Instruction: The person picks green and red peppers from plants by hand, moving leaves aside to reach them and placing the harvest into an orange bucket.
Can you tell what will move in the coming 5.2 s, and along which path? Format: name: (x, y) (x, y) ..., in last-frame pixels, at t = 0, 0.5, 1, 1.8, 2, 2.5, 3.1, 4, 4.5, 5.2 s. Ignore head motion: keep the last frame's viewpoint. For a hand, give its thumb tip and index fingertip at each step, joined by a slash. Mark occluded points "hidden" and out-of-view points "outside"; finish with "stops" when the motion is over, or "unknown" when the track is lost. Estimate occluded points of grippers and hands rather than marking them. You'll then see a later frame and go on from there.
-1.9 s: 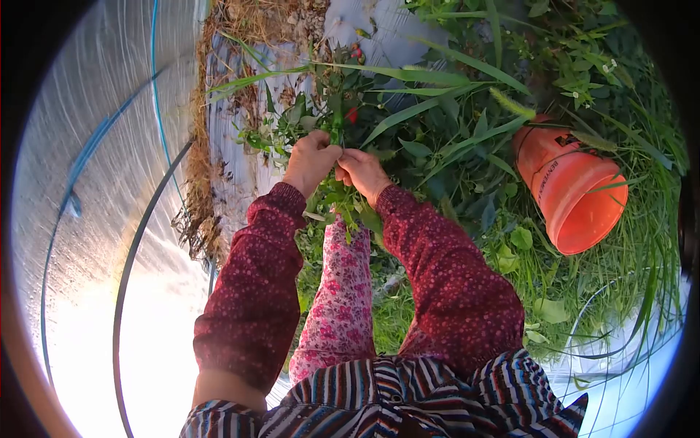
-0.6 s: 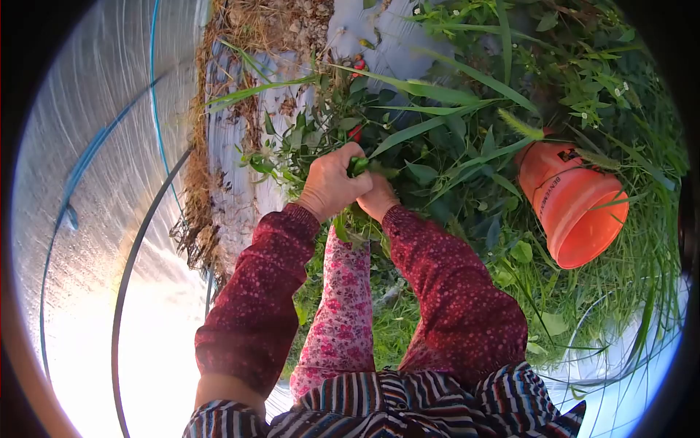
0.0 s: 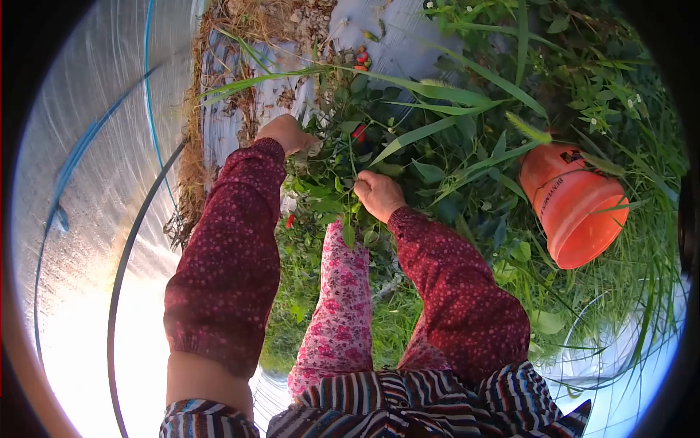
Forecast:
handful of green peppers: (342, 168) (338, 178) (340, 185) (327, 147) (324, 139) (317, 119) (316, 177) (336, 201) (333, 135) (452, 145)
leafy pepper plant with red fruit: (334, 162) (334, 159) (338, 157) (344, 160) (343, 162) (342, 162) (340, 162) (344, 156) (345, 152) (421, 174)
left hand: (314, 144)/(286, 140) (346, 190)/(345, 172) (354, 199)/(356, 185) (329, 114)/(325, 107) (324, 137)/(328, 124) (324, 123)/(329, 118) (330, 187)/(332, 182) (346, 204)/(339, 182) (341, 127)/(330, 119) (468, 154)/(458, 126)
right hand: (357, 183)/(358, 186) (355, 167)/(352, 173) (346, 170)/(361, 176) (352, 178)/(364, 181) (353, 179)/(364, 182) (353, 176)/(360, 179) (351, 176)/(361, 181) (346, 177)/(364, 173) (354, 173)/(343, 152) (446, 192)/(432, 163)

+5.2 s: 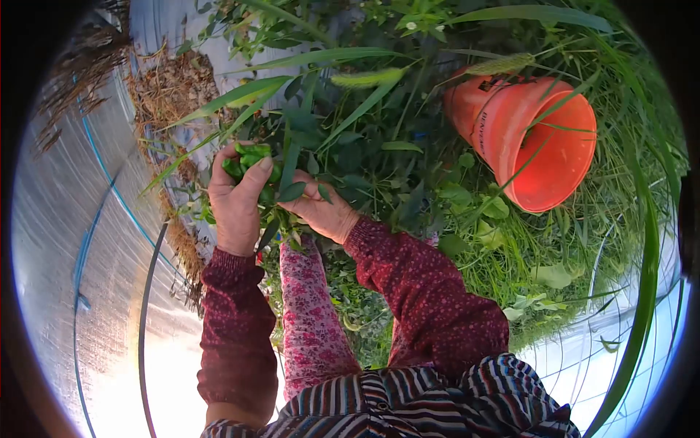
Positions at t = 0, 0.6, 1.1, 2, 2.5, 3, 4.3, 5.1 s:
handful of green peppers: (249, 164) (577, 184) hidden hidden hidden hidden hidden hidden
handful of green peppers: hidden hidden hidden hidden (248, 180) (224, 188) hidden hidden
leafy pepper plant with red fruit: (268, 192) (247, 197) (248, 175) (216, 204) (213, 209) (222, 218) (205, 197) (224, 194)
dark-leaved pepper plant: (345, 153) (345, 153) (345, 153) (345, 153) (345, 153) (345, 153) (345, 153) (360, 171)
tall foxtail grass: (301, 77) (301, 77) (301, 77) (288, 96) (298, 82) stops
left hand: (268, 162)/(253, 145) (586, 203)/(574, 175) (267, 141)/(258, 125) (263, 211)/(259, 192) (268, 213)/(265, 193) (286, 202)/(280, 182) (180, 172)/(181, 165) (218, 192)/(226, 185)
right hand: (285, 198)/(273, 178) (395, 225)/(395, 234) (358, 228)/(368, 235) (254, 164)/(252, 158) (248, 183)/(248, 174) (223, 192)/(221, 186) (248, 216)/(233, 190) (369, 163)/(358, 143)

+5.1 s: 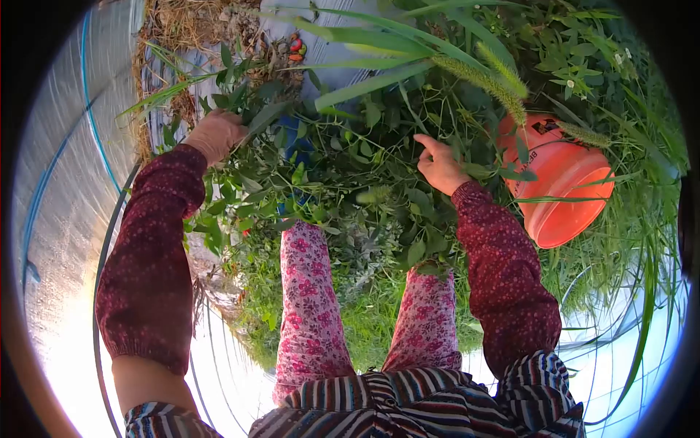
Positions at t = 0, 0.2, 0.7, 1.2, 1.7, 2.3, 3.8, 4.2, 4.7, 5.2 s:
handful of green peppers: hidden hidden hidden hidden hidden hidden hidden hidden (290, 210) (323, 165)
leafy pepper plant with red fruit: (243, 148) (236, 149) (231, 153) (228, 156) (229, 155) (231, 141) (195, 127) (197, 131) (199, 130) (190, 127)
dark-leaved pepper plant: (405, 164) (398, 170) (384, 170) (388, 158) (385, 144) (412, 170) (411, 158) (412, 160) (399, 164) (399, 164)
left hand: (229, 142)/(241, 136) (220, 137)/(235, 133) (214, 134)/(233, 128) (220, 134)/(237, 129) (229, 134)/(246, 124) (345, 131)/(346, 126) (248, 170)/(258, 164) (256, 170)/(264, 163) (268, 165)/(281, 150) (245, 169)/(258, 159)
right hand: (422, 160)/(414, 135) (425, 162)/(418, 139) (387, 146)/(381, 138) (264, 210)/(269, 195) (312, 151)/(307, 151) (435, 130)/(438, 107) (322, 157)/(317, 154) (314, 196)/(321, 185) (287, 222)/(295, 205) (320, 147)/(315, 154)

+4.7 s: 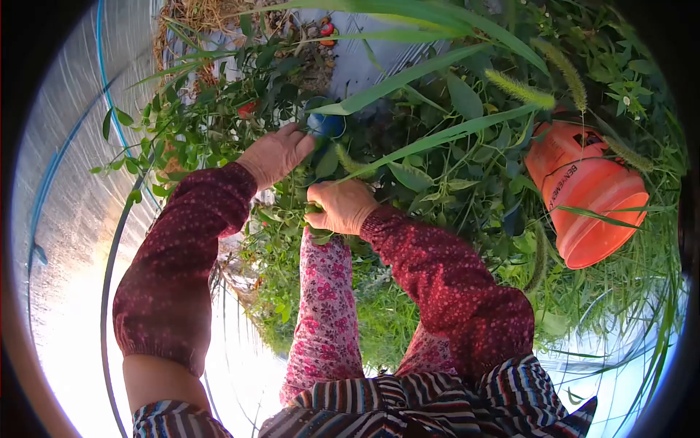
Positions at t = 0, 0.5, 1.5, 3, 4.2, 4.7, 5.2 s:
handful of green peppers: (314, 207) (353, 161) (337, 183) (351, 191) hidden (345, 169) (363, 195)
leafy pepper plant with red fruit: (219, 115) (210, 112) (203, 116) (224, 119) (214, 107) (218, 104) (210, 125)
left hand: (293, 157)/(308, 141) (268, 159)/(282, 149) (262, 129)/(249, 122) (380, 133)/(382, 135) (272, 152)/(283, 150) (298, 161)/(312, 152) (324, 191)/(335, 182)
right hand: (310, 219)/(319, 201) (350, 142)/(345, 148) (331, 166)/(322, 164) (340, 199)/(335, 184) (322, 161)/(337, 151) (329, 177)/(332, 169) (349, 200)/(351, 189)

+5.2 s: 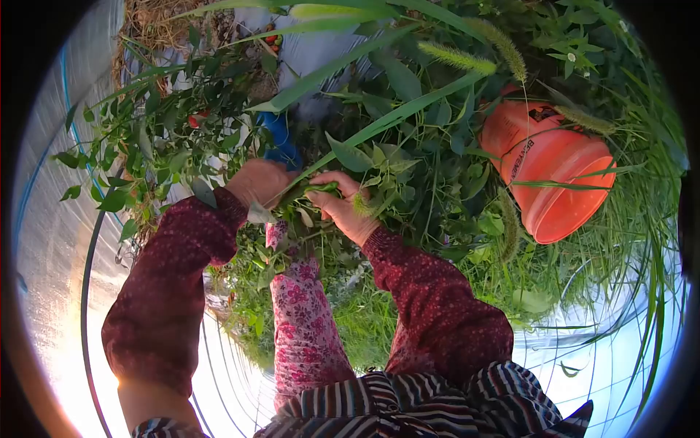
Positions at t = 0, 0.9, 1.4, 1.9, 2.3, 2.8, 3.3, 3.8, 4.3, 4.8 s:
handful of green peppers: (324, 189) hidden hidden hidden hidden (471, 145) (540, 255) (449, 301) (426, 197) (404, 130)
leafy pepper plant with red fruit: (170, 131) (165, 142) (159, 138) (154, 129) stops
dark-leaved pepper plant: (399, 164) (402, 164) (420, 165) (404, 168) (397, 169) (373, 171) (431, 179) (431, 179) (390, 164) (389, 172)
tall foxtail grass: (416, 27) (417, 34) (423, 78) (390, 17) stops
left hand: (284, 191)/(295, 182) (238, 198)/(243, 190) (219, 191)/(230, 178) (291, 69)/(295, 63) (333, 105)/(333, 101) (326, 105)/(320, 100) (418, 181)/(415, 169) (317, 140)/(312, 133) (368, 162)/(365, 159) (363, 107)/(368, 99)
right hand: (310, 196)/(311, 186) (444, 101)/(452, 83) (460, 104)/(461, 89) (433, 114)/(431, 101) (440, 113)/(437, 99) (476, 113)/(456, 98) (549, 227)/(537, 218) (439, 290)/(419, 287) (391, 97)/(391, 88) (394, 117)/(386, 104)

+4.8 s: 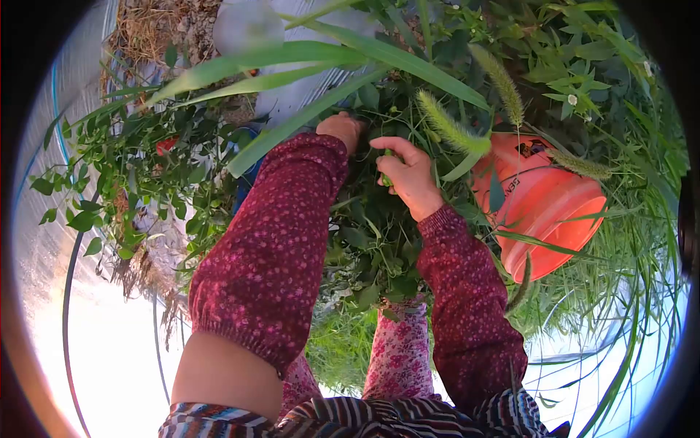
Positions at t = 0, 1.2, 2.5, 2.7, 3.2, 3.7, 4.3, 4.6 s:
handful of green peppers: (388, 175) (396, 179) (407, 253) (410, 271) hidden hidden hidden hidden
dark-leaved pepper plant: (372, 208) (375, 206) (394, 155) stops
tall foxtail grass: (383, 66) (383, 66) (383, 66) (383, 66) (383, 66) (514, 66) (440, 51) (401, 69)
left hand: (350, 138)/(356, 130) (349, 150)/(357, 138) (330, 267)/(345, 241) (399, 370)/(410, 351) (590, 327)/(584, 279) (658, 222)/(664, 218) outside (389, 21)/(395, 4)
right hand: (379, 161)/(373, 144) (388, 160)/(382, 146) (320, 200)/(332, 152) (416, 238)/(396, 208) (574, 280)/(566, 267) (549, 283)/(547, 269) unknown

